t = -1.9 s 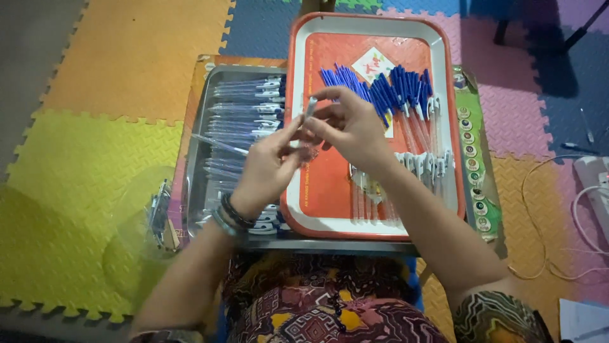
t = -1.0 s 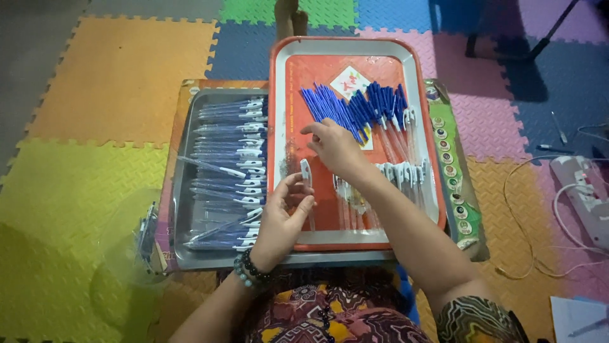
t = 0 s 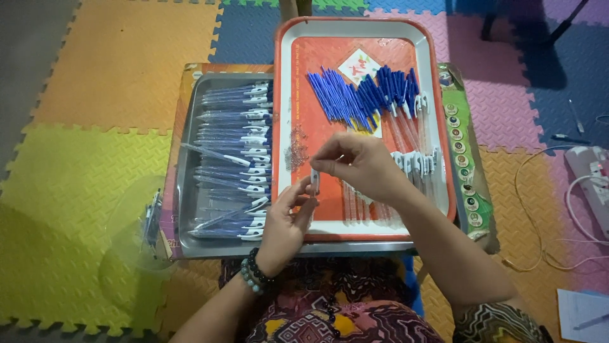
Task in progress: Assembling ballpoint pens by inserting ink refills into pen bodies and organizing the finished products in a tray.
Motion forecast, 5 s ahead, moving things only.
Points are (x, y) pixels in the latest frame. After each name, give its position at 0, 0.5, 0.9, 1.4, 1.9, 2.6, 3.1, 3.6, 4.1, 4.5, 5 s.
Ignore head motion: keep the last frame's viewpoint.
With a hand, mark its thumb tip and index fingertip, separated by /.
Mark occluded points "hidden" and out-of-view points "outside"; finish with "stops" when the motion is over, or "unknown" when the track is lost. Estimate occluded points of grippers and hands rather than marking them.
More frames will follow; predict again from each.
thin blue ink refill: hidden hidden hidden (346, 128) (327, 128) hidden hidden hidden hidden hidden hidden
dark blue pen plunger: hidden hidden hidden hidden hidden hidden (375, 98) (354, 126) (332, 143) (326, 151) (325, 156)
right hand: (316, 167)/(318, 157) (333, 151)/(325, 148) (368, 115)/(368, 112) (366, 121)/(366, 117) (325, 151)/(327, 146) (376, 101)/(378, 94) (377, 100)/(377, 98) (355, 121)/(349, 111) (335, 144)/(332, 120) (327, 155)/(329, 131) (326, 159)/(327, 144)

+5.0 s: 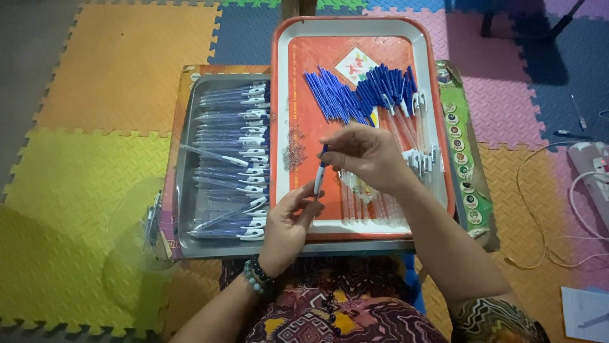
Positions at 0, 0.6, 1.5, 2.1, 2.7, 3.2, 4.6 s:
clear pen barrel with white clip: (318, 187) (317, 186) (319, 186) (221, 147) hidden hidden hidden
clear pen barrel with white clip: hidden hidden hidden hidden hidden (338, 175) (324, 175)
left hand: (317, 202)/(317, 178) (316, 204)/(317, 181) (318, 205)/(317, 184) (194, 166)/(222, 143) (286, 167)/(294, 153) (325, 201)/(329, 176) (324, 198)/(320, 176)
right hand: (326, 158)/(327, 143) (327, 157)/(325, 157) (331, 147)/(329, 144) (352, 131)/(354, 124) (332, 158)/(332, 148) (335, 142)/(332, 127) (331, 158)/(336, 146)

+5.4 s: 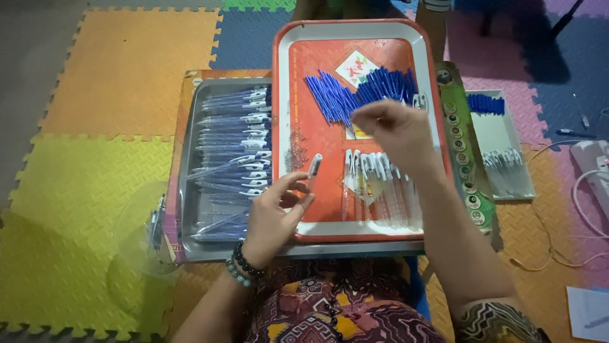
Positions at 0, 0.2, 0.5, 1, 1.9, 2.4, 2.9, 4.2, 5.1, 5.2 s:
thin blue ink refill: hidden hidden hidden (347, 102) (327, 141) (316, 155) (310, 149) (311, 144) hidden hidden
dark blue pen plunger: hidden hidden hidden hidden hidden hidden (370, 119) (340, 104) (326, 128) (325, 130)
right hand: (357, 121)/(355, 115) (383, 101)/(383, 94) (363, 108)/(362, 103) (352, 99)/(354, 95) (337, 112)/(338, 105) (320, 149)/(315, 139) (371, 120)/(373, 116) (339, 111)/(331, 104) (328, 136)/(327, 102) (327, 137)/(326, 108)

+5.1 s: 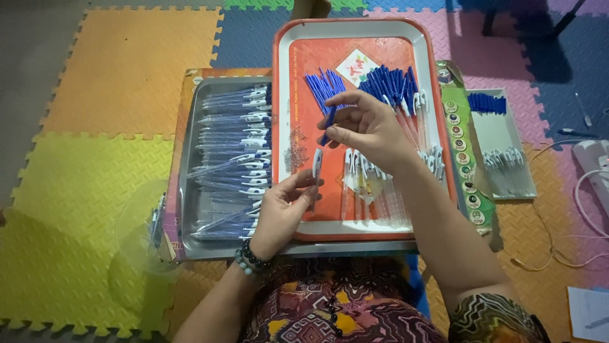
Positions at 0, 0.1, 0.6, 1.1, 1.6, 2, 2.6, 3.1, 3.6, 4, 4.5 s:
clear pen barrel with white clip: (316, 172) (317, 172) (318, 171) (317, 169) (315, 169) (317, 169) (288, 167) (229, 185) hidden hidden hidden
clear pen barrel with white clip: hidden hidden hidden hidden hidden hidden (346, 181) (346, 181) (347, 177) (326, 176) (327, 181)
dark blue pen plunger: (328, 125) (327, 128) (328, 139) (327, 141) (324, 147) (326, 146) (302, 146) hidden hidden hidden hidden
left hand: (314, 191)/(314, 171) (314, 190)/(315, 171) (313, 191)/(315, 170) (310, 190)/(313, 171) (308, 190)/(311, 171) (309, 190)/(312, 172) (281, 187)/(286, 168) (227, 197)/(237, 182) (340, 206)/(346, 187) (329, 206)/(326, 189) (327, 211)/(329, 190)
right hand: (330, 133)/(329, 99) (329, 134)/(328, 105) (333, 127)/(328, 120) (332, 133)/(325, 130) (327, 144)/(326, 147) (329, 144)/(328, 149) (349, 112)/(347, 104) (371, 126)/(372, 124) (347, 143)/(347, 139) (347, 136)/(351, 135) (332, 134)/(332, 124)

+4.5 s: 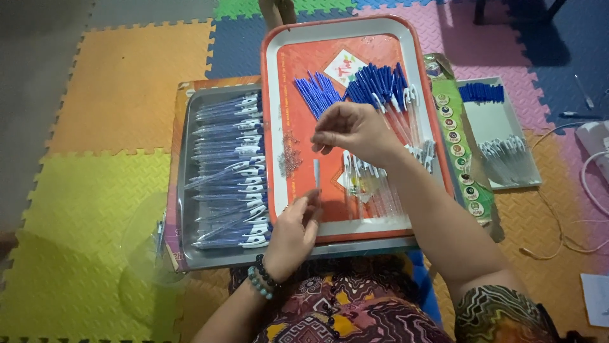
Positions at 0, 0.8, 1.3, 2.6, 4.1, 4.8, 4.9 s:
thin blue ink refill: hidden hidden (344, 121) (320, 167) hidden hidden hidden
dark blue pen plunger: (353, 147) (353, 147) (353, 147) (353, 147) (324, 152) (322, 161) (322, 161)
right hand: (318, 137)/(317, 127) (350, 114)/(351, 109) (351, 125)/(353, 121) (339, 144)/(338, 137) (325, 143)/(318, 130) (323, 159)/(323, 155) (323, 160)/(325, 156)

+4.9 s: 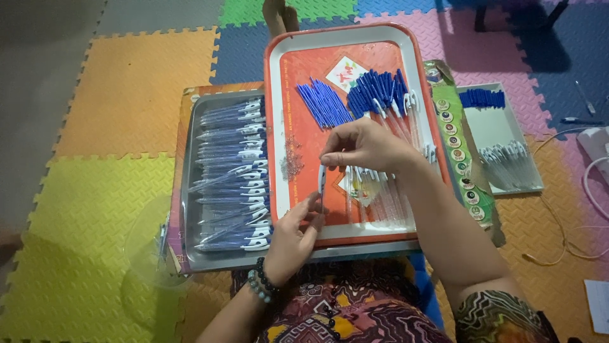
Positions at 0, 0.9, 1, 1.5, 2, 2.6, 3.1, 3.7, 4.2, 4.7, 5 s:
clear pen barrel with white clip: (322, 188) (322, 188) (322, 189) (322, 187) (325, 189) (244, 177) hidden hidden hidden hidden hidden
clear pen barrel with white clip: hidden hidden hidden hidden hidden (349, 186) (349, 186) (336, 194) (271, 185) (266, 171) (303, 180)
dark blue pen plunger: (324, 163) (324, 164) (325, 165) (324, 162) (328, 167) (263, 154) hidden hidden hidden hidden hidden
left hand: (322, 217)/(321, 190) (318, 220)/(320, 193) (322, 218)/(322, 192) (322, 219)/(321, 194) (325, 220)/(324, 195) (223, 203)/(228, 183) (277, 197)/(283, 187) (328, 223)/(328, 205) (256, 206)/(259, 203) (268, 195)/(281, 186) (308, 203)/(313, 190)
right hand: (325, 162)/(326, 158) (327, 164)/(329, 160) (326, 167)/(329, 162) (325, 164)/(326, 161) (330, 170)/(331, 165) (378, 98)/(379, 95) (356, 117)/(355, 112) (302, 167)/(303, 161) (307, 162)/(307, 157) (319, 149)/(314, 141) (326, 142)/(319, 132)

